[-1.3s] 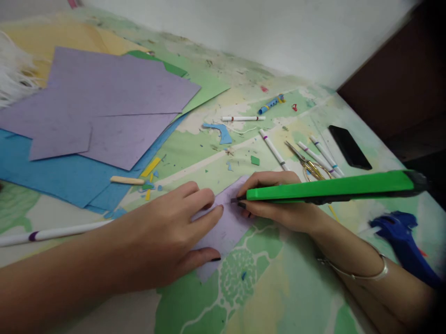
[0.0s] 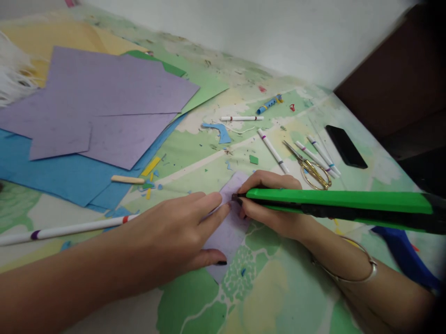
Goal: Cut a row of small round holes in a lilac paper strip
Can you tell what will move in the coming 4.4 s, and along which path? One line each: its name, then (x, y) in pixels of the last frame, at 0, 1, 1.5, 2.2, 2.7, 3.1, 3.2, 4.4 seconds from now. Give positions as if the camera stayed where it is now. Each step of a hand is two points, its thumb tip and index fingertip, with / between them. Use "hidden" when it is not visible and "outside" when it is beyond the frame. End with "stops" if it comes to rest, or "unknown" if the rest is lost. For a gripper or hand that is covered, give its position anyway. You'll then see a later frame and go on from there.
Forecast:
lilac paper strip: (228, 226) (227, 225) (224, 226) (220, 224) (223, 206) (212, 201) (214, 204) (229, 224)
green utility knife: (338, 204) (340, 215) (339, 204) (336, 235) (326, 239) (341, 260) (343, 263) (349, 252)
left hand: (218, 254)/(226, 211) (218, 256)/(223, 216) (197, 240)/(219, 225) (203, 202)/(209, 190) (215, 200)/(209, 166) (220, 201)/(222, 175) (222, 208)/(227, 180) (228, 215)/(225, 218)
right hand: (243, 202)/(241, 200) (241, 200)/(242, 200) (244, 198)/(244, 194) (258, 178)/(255, 159) (263, 172)/(262, 147) (264, 186)/(264, 153) (266, 186)/(266, 154) (256, 186)/(249, 160)

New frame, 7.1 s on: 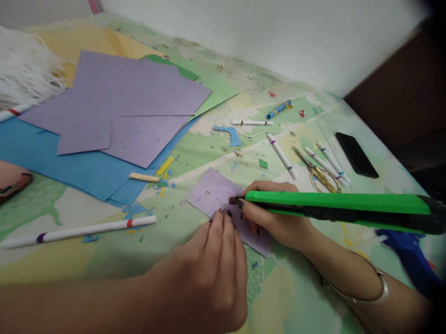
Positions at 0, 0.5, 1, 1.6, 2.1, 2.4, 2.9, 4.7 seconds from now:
lilac paper strip: (230, 210) (230, 210) (230, 211) (232, 211) (238, 213) (242, 214) (241, 213) (213, 125)
green utility knife: (334, 207) (332, 210) (336, 220) (342, 221) (345, 198) (349, 200) (350, 200) (300, 188)
left hand: (235, 262)/(243, 233) (236, 260)/(240, 230) (237, 256)/(238, 232) (239, 254)/(239, 233) unknown
right hand: (240, 203)/(245, 212) (238, 206)/(244, 214) (240, 206)/(244, 215) (240, 207)/(246, 216) (257, 181)/(261, 190) stops

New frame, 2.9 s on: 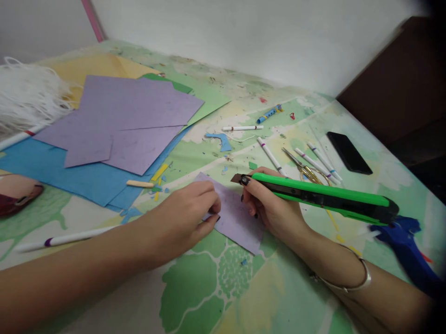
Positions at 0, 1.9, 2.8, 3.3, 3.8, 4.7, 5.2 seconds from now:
lilac paper strip: (229, 212) (201, 133) (209, 154) (206, 156) (211, 158) (216, 175) (223, 184)
green utility knife: (316, 194) (275, 186) stops
left hand: (216, 211)/(216, 216) (185, 138)/(191, 137) (201, 170)/(206, 155) (202, 170)/(206, 156) (209, 177)/(211, 163) (220, 192)/(221, 182) (221, 197)/(221, 202)

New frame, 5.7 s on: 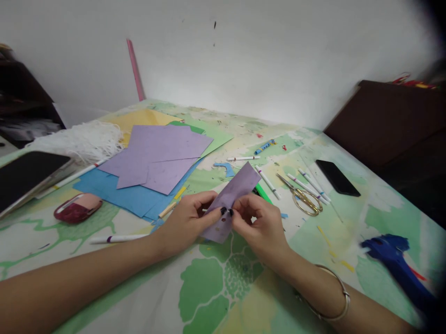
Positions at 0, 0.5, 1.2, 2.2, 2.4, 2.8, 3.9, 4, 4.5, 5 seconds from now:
lilac paper strip: (228, 202) (226, 199) (219, 199) (214, 218) (213, 218) (213, 217) (214, 219) (213, 219) (216, 216) (212, 227)
left hand: (224, 209)/(224, 216) (224, 206)/(225, 209) (221, 208)/(224, 210) (219, 214)/(206, 220) (219, 216)/(206, 220) (217, 214)/(206, 219) (217, 216)/(231, 200) (216, 217)/(232, 202) (216, 216)/(233, 204) (221, 222)/(231, 193)
right hand: (234, 213)/(236, 217) (236, 211)/(238, 212) (232, 210)/(234, 211) (275, 190)/(277, 199) (273, 191)/(274, 200) (268, 196)/(267, 203) (259, 205)/(257, 217) (262, 201)/(260, 213) (266, 187)/(272, 200) (244, 197)/(251, 184)

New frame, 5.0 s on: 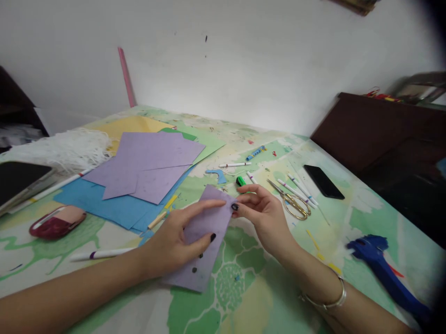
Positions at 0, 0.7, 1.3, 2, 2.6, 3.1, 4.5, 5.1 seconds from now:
lilac paper strip: (202, 237) (186, 262) (175, 282) (180, 280) (188, 273) (187, 275) (188, 273) (190, 264)
left hand: (212, 231)/(222, 201) (217, 220)/(214, 208) (222, 220)/(215, 220) (220, 218)/(216, 219) (219, 216)/(215, 215) (220, 219)/(216, 217) (219, 217)/(216, 216) (216, 214)/(211, 210)
right hand: (235, 204)/(241, 191) (226, 218)/(233, 203) (227, 220)/(233, 221) (230, 222)/(225, 231) (230, 222)/(227, 233) (233, 220)/(230, 230) (230, 223)/(224, 233) (229, 220)/(229, 217)

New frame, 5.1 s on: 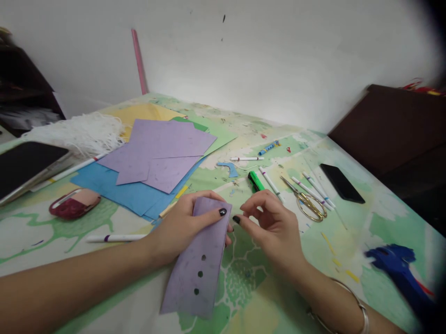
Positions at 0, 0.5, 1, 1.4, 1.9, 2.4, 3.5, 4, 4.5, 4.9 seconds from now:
lilac paper strip: (199, 255) (210, 233) (225, 199) (238, 215) (233, 218) (229, 222) (228, 220) stops
green utility knife: (256, 183) (256, 183) (256, 183) (256, 183) (256, 183) (256, 183) (256, 183) (267, 201) (278, 183) (278, 186)
left hand: (231, 209)/(225, 204) (221, 191)/(211, 196) (195, 165)/(206, 183) (225, 200)/(215, 204) (229, 212)/(214, 198) (221, 213)/(217, 209) unknown
right hand: (243, 216)/(244, 214) (228, 222)/(226, 219) (243, 208)/(237, 206) (253, 204)/(253, 199) (251, 206)/(249, 199) (282, 180)/(276, 177) (275, 189)/(274, 188) (257, 207)/(272, 212) (255, 194)/(260, 194) (255, 197)/(255, 189)

